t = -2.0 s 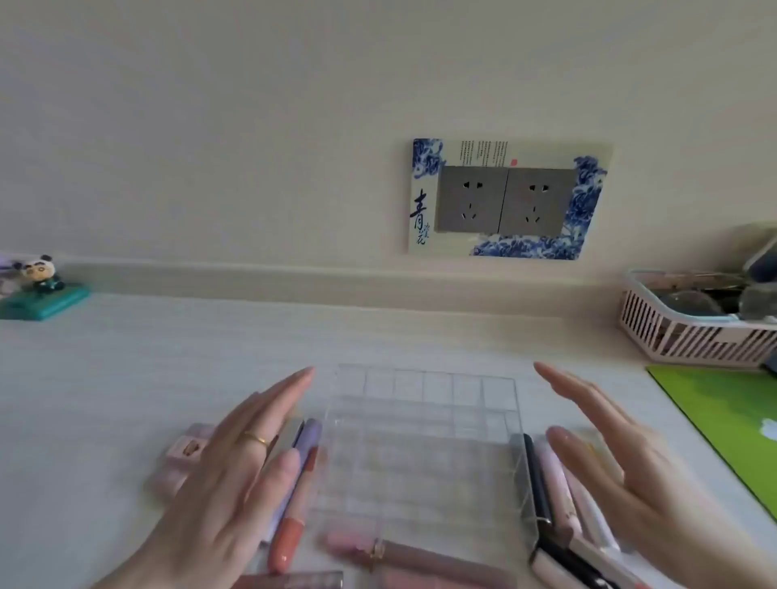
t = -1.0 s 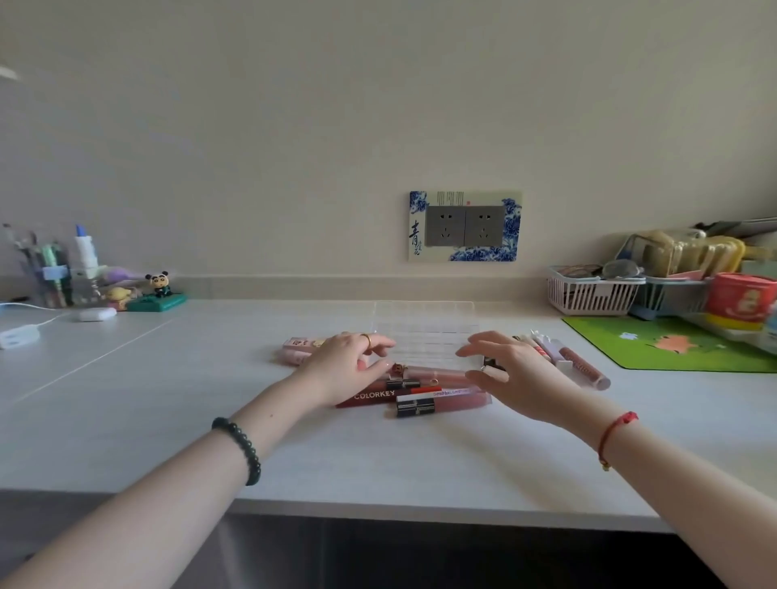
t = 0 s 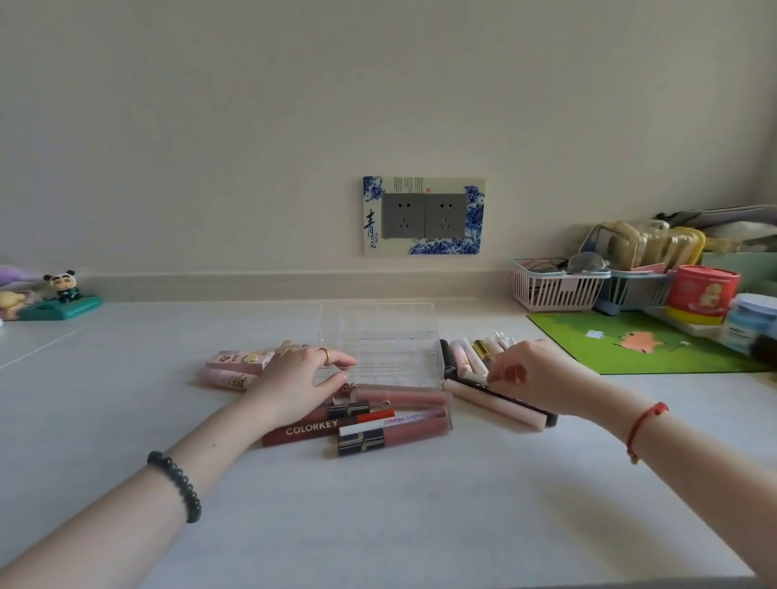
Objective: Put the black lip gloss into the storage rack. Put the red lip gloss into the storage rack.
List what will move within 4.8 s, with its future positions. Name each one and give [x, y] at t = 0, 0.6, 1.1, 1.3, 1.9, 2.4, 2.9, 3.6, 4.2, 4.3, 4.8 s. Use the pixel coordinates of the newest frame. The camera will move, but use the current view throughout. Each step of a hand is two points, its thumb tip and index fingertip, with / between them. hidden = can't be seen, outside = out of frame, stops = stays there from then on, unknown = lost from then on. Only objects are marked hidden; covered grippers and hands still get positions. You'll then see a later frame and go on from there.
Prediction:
black COLORKEY lip gloss: [501, 397] [506, 396] [386, 237] [344, 257] [335, 294] [332, 293] stops
left hand: [350, 365]/[360, 353] [348, 363]/[362, 352] [331, 362]/[354, 353] [329, 361]/[353, 353] [325, 366]/[350, 362] [325, 366]/[349, 359] [325, 365]/[350, 359] [324, 366]/[349, 359] [315, 386]/[315, 386] [317, 411]/[313, 408] [331, 438]/[332, 426]
right hand: [489, 380]/[483, 383] [491, 384]/[512, 387] [378, 232]/[382, 229] [337, 250]/[341, 248] [329, 286]/[333, 287] [324, 289]/[331, 290] [321, 295]/[327, 292] [325, 299]/[333, 293] [348, 348]/[346, 341] [352, 382]/[353, 380] [369, 406]/[364, 403]

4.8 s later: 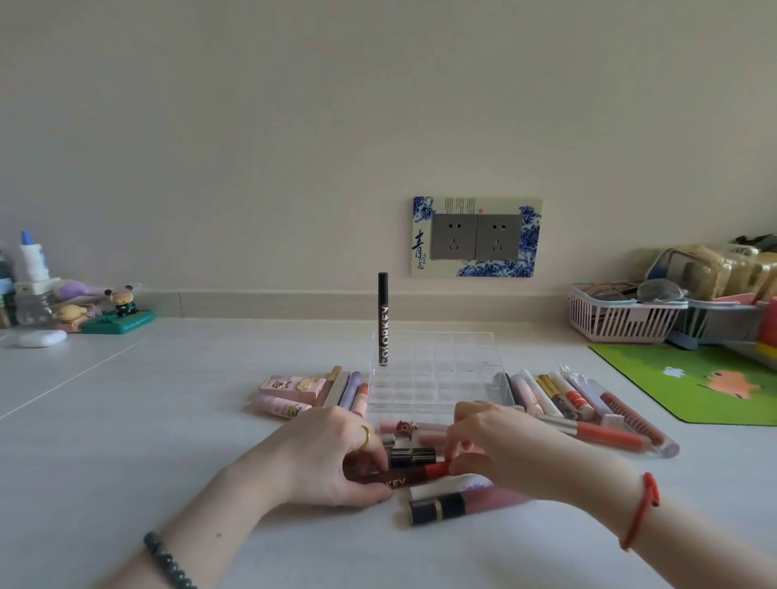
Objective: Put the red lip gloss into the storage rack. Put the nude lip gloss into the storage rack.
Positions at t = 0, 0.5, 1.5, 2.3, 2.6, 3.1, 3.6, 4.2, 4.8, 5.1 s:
red COLORKEY lip gloss: [398, 479] [410, 378] [416, 291] [404, 318] stops
white and pink gradient lip gloss: [449, 487] [449, 487] [449, 487] [465, 470] stops
left hand: [397, 485]/[396, 470] [411, 392]/[412, 391] unknown
right hand: [438, 451]/[429, 445] [437, 330]/[433, 329] [417, 271]/[420, 266] [399, 297]/[403, 292] [398, 308]/[401, 296] [398, 318]/[401, 303] [397, 321]/[401, 302] [444, 351]/[442, 332] [482, 431]/[473, 414] [485, 425]/[474, 400]

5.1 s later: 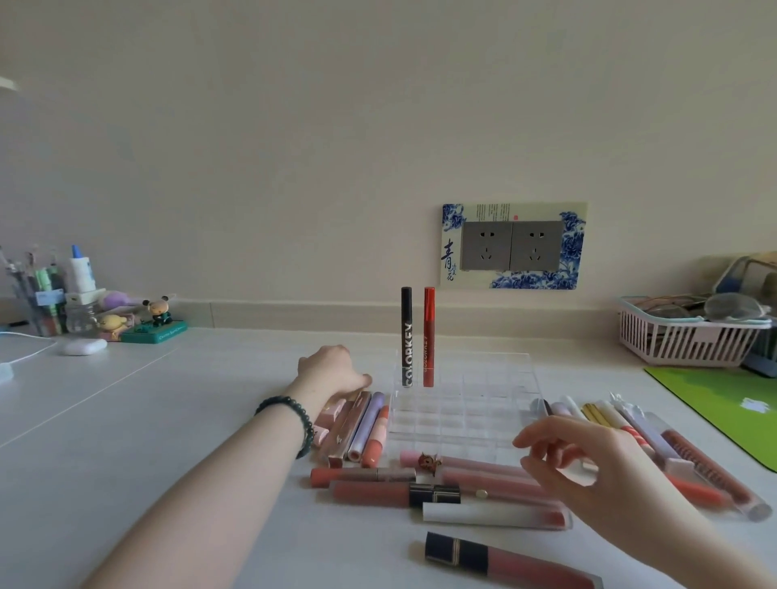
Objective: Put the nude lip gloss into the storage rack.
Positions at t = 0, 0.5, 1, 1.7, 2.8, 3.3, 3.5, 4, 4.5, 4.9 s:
nude lip gloss with gold cap: [341, 424] [341, 421] [341, 383] [434, 363] [448, 336] stops
left hand: [367, 374]/[345, 375] [367, 387]/[354, 388] [360, 323]/[354, 327] [428, 288]/[438, 290] [395, 405]/[390, 381] [394, 407]/[390, 387] stops
right hand: [520, 466]/[505, 439] [523, 465]/[505, 442] [526, 456]/[508, 433] [437, 369]/[436, 353] [448, 333]/[451, 329] [449, 338]/[449, 334] stops

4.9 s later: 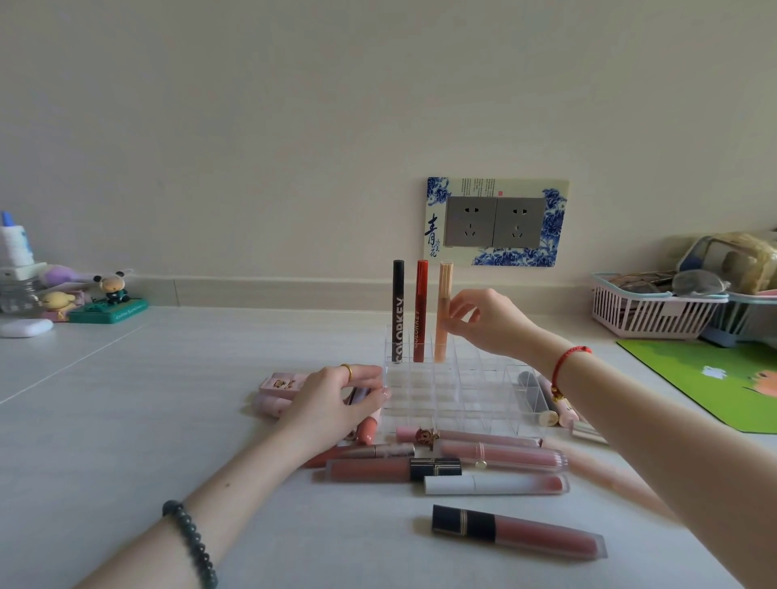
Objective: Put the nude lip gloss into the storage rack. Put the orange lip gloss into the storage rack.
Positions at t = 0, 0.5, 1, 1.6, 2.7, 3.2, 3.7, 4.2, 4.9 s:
orange lip gloss with silver cap: [682, 450] [682, 450] [682, 450] [682, 450] [662, 450] [647, 378] [449, 309] [402, 325] [396, 340]
left hand: [387, 385]/[381, 367] [388, 387]/[381, 367] [388, 387]/[381, 367] [385, 388]/[382, 364] [372, 397]/[377, 377] [379, 392]/[381, 370] [385, 398]/[388, 383] [385, 394]/[382, 403] [386, 393]/[386, 382]
right hand: [438, 318]/[442, 315] [438, 317]/[442, 315] [438, 323]/[443, 318] [528, 319]/[523, 310] [641, 446]/[633, 431] [622, 387]/[624, 390] [440, 323]/[437, 320] [403, 333]/[403, 333] [393, 348]/[399, 345]

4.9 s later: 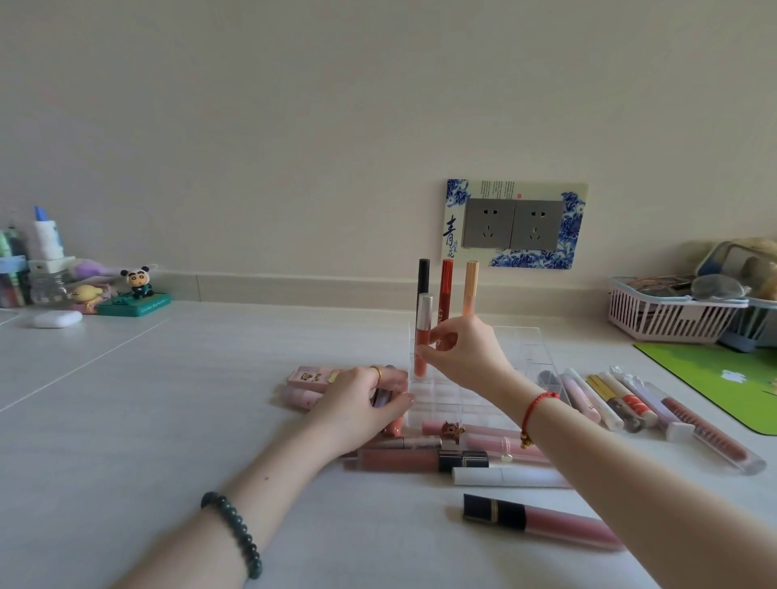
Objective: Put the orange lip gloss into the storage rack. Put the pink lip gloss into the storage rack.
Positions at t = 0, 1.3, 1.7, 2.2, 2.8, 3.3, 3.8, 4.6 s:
pale pink lip gloss: [641, 477] [641, 477] [641, 477] [640, 441] [488, 306] [450, 328] [446, 332] [445, 333]
left hand: [412, 388]/[410, 378] [460, 462]/[463, 439] [454, 459]/[457, 444] [467, 463]/[464, 443] [452, 442]/[457, 442] [406, 387]/[397, 402] [366, 354]/[365, 366] [354, 361]/[358, 361]
right hand: [417, 344]/[422, 342] [515, 465]/[505, 450] [607, 454]/[602, 444] [623, 433]/[638, 445] [489, 308]/[488, 301] [450, 325]/[451, 319] [446, 330]/[448, 323] [449, 335]/[451, 319]

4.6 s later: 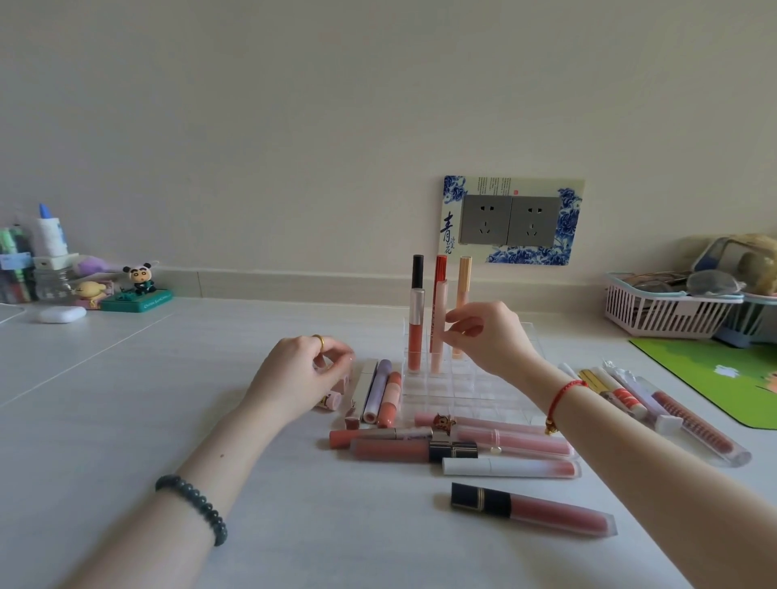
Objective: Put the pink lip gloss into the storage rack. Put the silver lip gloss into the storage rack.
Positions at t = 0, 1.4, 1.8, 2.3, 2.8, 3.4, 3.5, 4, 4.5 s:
silver square lip gloss: [361, 392] [366, 347] [446, 293] [513, 265] [493, 284] [484, 311] stops
left hand: [349, 354]/[353, 355] [368, 301]/[346, 329] [425, 242]/[436, 254] [434, 243]/[448, 239] [392, 333]/[398, 325] [395, 351]/[396, 341] stops
right hand: [443, 330]/[445, 313] [540, 361]/[537, 353] [473, 318]/[464, 288] [500, 276]/[500, 260] [486, 286]/[491, 271] [480, 315]/[481, 304] [479, 315]/[481, 302] [481, 318]/[482, 290] [475, 309]/[481, 292]

